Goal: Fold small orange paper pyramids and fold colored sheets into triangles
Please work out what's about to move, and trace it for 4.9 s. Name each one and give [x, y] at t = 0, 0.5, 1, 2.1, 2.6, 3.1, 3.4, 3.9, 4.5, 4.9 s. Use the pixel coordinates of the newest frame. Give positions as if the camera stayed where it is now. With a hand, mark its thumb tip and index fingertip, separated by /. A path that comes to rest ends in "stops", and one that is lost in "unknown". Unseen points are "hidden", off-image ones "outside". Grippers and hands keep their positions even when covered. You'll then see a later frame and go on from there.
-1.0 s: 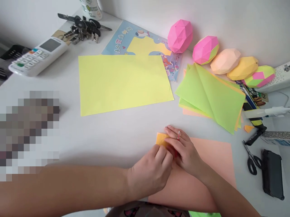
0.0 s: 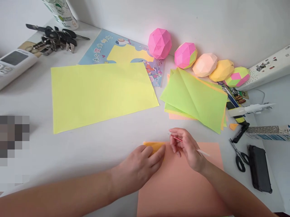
thin red pen refill: [188, 145] [185, 154] [183, 153] [183, 152] [183, 152] [183, 152] [183, 152] [183, 152] [183, 153] [187, 146]
right hand: [183, 136]/[169, 136] [169, 147]/[175, 150] [168, 146]/[174, 150] [169, 146]/[175, 150] [169, 146]/[176, 150] [169, 146]/[175, 151] [169, 146]/[175, 150] [169, 146]/[175, 150] [169, 146]/[175, 151] [172, 141]/[178, 144]

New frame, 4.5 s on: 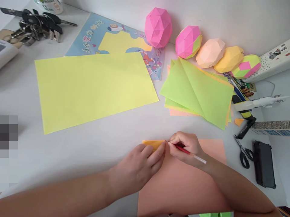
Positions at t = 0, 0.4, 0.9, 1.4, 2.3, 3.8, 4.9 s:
small folded orange paper: [153, 146] [153, 147] [169, 159] [181, 150] [173, 141] [174, 144] [173, 144]
thin red pen refill: [186, 152] [190, 145] [196, 143] [204, 143] [193, 156] stops
left hand: [151, 164]/[164, 154] [151, 164]/[163, 154] [165, 187]/[177, 165] [179, 174]/[185, 156] [189, 189]/[177, 149] [184, 175]/[175, 149] [180, 173]/[172, 150]
right hand: [170, 145]/[177, 150] [173, 139]/[179, 143] [179, 136]/[185, 137] [197, 138]/[188, 136] [185, 150]/[178, 148] [189, 156]/[178, 154] [186, 155]/[178, 155]

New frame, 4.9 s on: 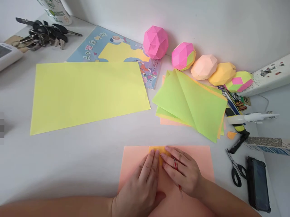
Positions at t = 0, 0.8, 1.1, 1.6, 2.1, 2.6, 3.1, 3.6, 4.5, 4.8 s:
right hand: [171, 167]/[163, 166] [169, 167]/[164, 168] [169, 167]/[164, 169] [170, 166]/[163, 167] [169, 165]/[164, 165] [167, 163]/[164, 157] [167, 163]/[164, 158] [167, 163]/[164, 158] [170, 161]/[168, 161] [169, 160]/[168, 159]

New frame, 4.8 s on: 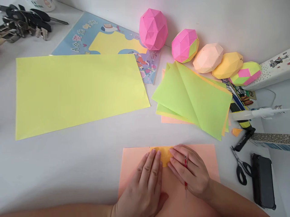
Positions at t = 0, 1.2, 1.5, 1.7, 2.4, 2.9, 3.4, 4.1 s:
thin red pen refill: [186, 172] [186, 173] [187, 173] [186, 173] [199, 163] [196, 160] stops
left hand: [166, 186]/[162, 162] [167, 187]/[164, 162] [168, 189]/[164, 165] [168, 191]/[164, 165] [167, 192]/[163, 167] [167, 192]/[170, 160] stops
right hand: [172, 161]/[170, 161] [175, 162]/[170, 162] [176, 162]/[171, 161] [176, 162]/[171, 162] [182, 150]/[178, 155] [178, 150]/[185, 157] stops

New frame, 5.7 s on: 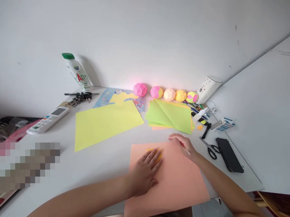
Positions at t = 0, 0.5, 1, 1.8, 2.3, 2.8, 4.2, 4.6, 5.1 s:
small folded orange paper: [155, 154] [163, 154] [166, 146] [166, 148] stops
thin red pen refill: [182, 145] [181, 168] [176, 152] [177, 152] stops
left hand: [158, 180]/[163, 160] [163, 173]/[170, 158] [164, 160]/[170, 152] [174, 172]/[168, 152] [174, 171]/[168, 152] [174, 171]/[168, 152] [175, 174]/[169, 154] stops
right hand: [174, 141]/[169, 141] [176, 166]/[172, 164] [174, 150]/[168, 151] [175, 151]/[169, 149] [176, 150]/[169, 148] [175, 150]/[169, 147] [176, 151]/[171, 150] stops

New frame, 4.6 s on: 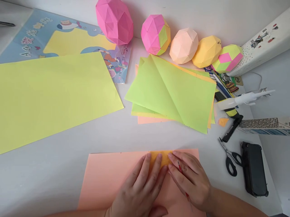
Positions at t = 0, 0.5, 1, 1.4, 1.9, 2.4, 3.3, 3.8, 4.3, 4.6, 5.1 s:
small folded orange paper: [161, 160] [162, 158] [162, 158] [163, 161] [167, 157] [168, 191] outside outside outside outside outside
thin red pen refill: [184, 180] [183, 178] [183, 178] [186, 174] [188, 161] [185, 152] [183, 139] [184, 136] [172, 206] outside outside
large peach paper sheet: [142, 188] [142, 188] [142, 188] [142, 188] [142, 188] [150, 187] [147, 185] [150, 186] stops
left hand: [170, 205]/[165, 166] [171, 207]/[166, 165] [171, 207]/[166, 165] [166, 203]/[166, 165] [166, 195]/[166, 159] outside/[169, 191] outside outside outside outside outside/[84, 211]
right hand: [178, 172]/[169, 167] [177, 171]/[168, 167] [177, 171]/[169, 167] [179, 162]/[171, 161] [184, 154]/[178, 152] [186, 148]/[178, 144] [184, 137]/[176, 131] [184, 133]/[176, 128] [156, 197]/[146, 186] outside outside

